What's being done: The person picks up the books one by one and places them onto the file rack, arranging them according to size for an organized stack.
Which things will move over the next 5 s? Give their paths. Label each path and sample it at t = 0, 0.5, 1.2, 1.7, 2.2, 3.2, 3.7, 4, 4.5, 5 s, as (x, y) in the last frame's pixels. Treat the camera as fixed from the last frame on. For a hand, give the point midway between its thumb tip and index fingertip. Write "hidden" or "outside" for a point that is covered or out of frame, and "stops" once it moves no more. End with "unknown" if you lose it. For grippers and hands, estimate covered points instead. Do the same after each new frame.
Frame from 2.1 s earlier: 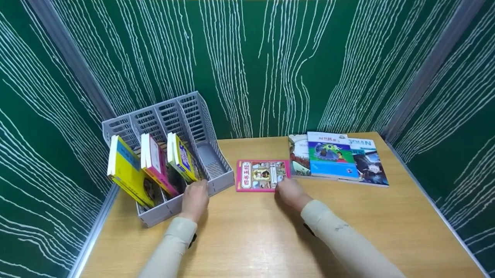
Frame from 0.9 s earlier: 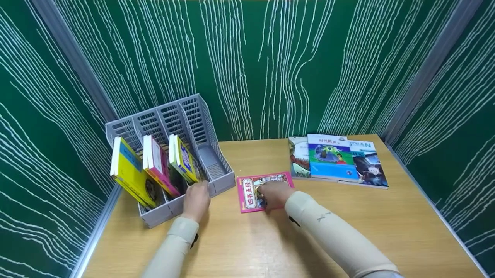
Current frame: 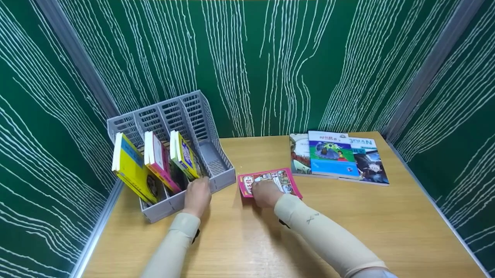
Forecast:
small pink book: (269, 184) (267, 171) (278, 156) (275, 157) (271, 161) (212, 136) (185, 133) (184, 138) (191, 140) (197, 143)
left hand: (217, 183) (217, 182) (233, 171) (269, 176) (274, 176) (224, 156) (201, 147) (203, 148) (209, 154) (215, 160)
right hand: (268, 192) (269, 175) (289, 146) (292, 150) (288, 158) (291, 153) (314, 154) (323, 157) (330, 161) (328, 166)

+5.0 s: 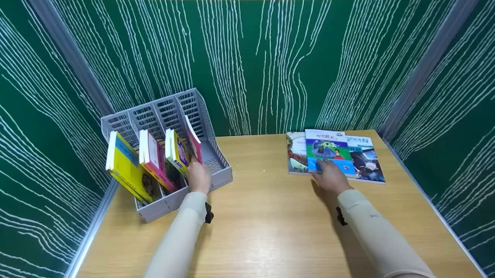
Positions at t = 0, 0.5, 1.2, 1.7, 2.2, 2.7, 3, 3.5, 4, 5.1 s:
small pink book: (193, 141) (193, 144) (193, 149) (189, 153) (187, 152) stops
blue and white textbook: (329, 152) (329, 152) (329, 152) (329, 155) (329, 157) (328, 160) (330, 162) (331, 162) (334, 162) (332, 154)
left hand: (211, 158) (212, 163) (212, 167) (210, 172) (206, 172) (206, 170) (211, 171) (220, 178) stops
right hand: (324, 164) (322, 163) (318, 163) (319, 167) (322, 174) (326, 173) (328, 172) (330, 174) (328, 174) (341, 153)

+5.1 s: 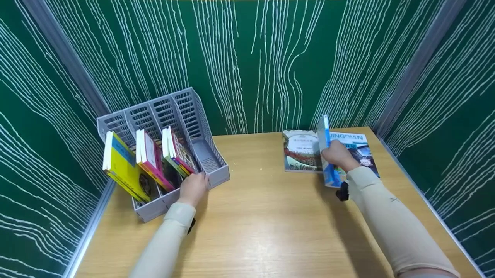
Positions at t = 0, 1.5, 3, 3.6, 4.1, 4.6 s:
blue and white textbook: (328, 151) (285, 149) (268, 154) (250, 136) (222, 121) (194, 119)
left hand: (216, 177) (266, 162) (260, 165) (240, 156) (225, 144) (211, 142)
right hand: (336, 150) (301, 150) (275, 163) (287, 153) (301, 156) (309, 160)

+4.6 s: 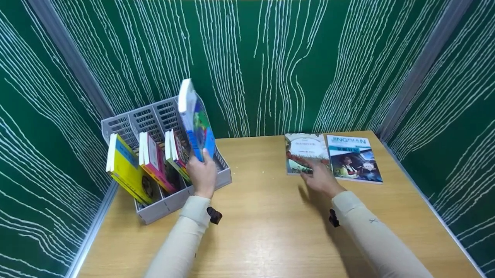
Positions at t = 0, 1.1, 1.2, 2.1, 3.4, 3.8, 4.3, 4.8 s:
blue and white textbook: (196, 122) (196, 129) (196, 129) (201, 140) stops
white book with landscape cover: (307, 154) (307, 154) (307, 154) (309, 153) (305, 173) stops
left hand: (214, 145) (218, 147) (218, 147) (217, 150) (217, 156) (218, 160) (221, 172) (221, 180)
right hand: (311, 164) (314, 174) (313, 174) (314, 177) (320, 192) (305, 185) (300, 181) (299, 183)

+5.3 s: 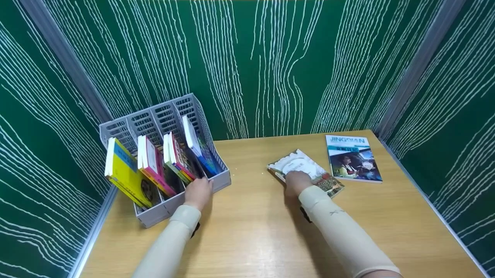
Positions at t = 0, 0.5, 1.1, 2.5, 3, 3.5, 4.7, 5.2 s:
white book with landscape cover: (306, 175) (307, 175) (312, 172) (297, 160) (298, 163) (286, 166) (271, 167) (269, 159)
left hand: (219, 182) (220, 182) (220, 182) (220, 182) (226, 168) (261, 168) (276, 179) (268, 171)
right hand: (300, 189) (301, 183) (305, 177) (315, 153) (315, 153) (307, 156) (283, 171) (286, 162)

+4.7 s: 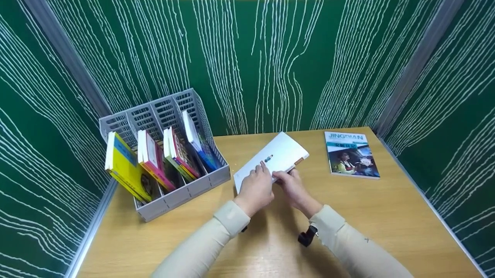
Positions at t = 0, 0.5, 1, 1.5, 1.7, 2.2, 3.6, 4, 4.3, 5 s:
white book with landscape cover: (271, 162) (269, 154) (259, 138) (232, 123) (218, 121) (193, 123) (193, 120) (200, 122) (202, 125) (207, 132)
JINGDIAN magazine: (351, 154) (351, 154) (351, 154) (351, 154) (351, 154) (351, 154) (348, 156) (346, 156) (346, 156) (334, 166)
left hand: (276, 174) (268, 166) (255, 156) (237, 146) (227, 143) (211, 143) (216, 141) (217, 138) (220, 140) (230, 151)
right hand: (282, 166) (285, 157) (300, 145) (321, 142) (330, 145) (346, 158) (343, 173) (345, 175) (344, 176) (339, 188)

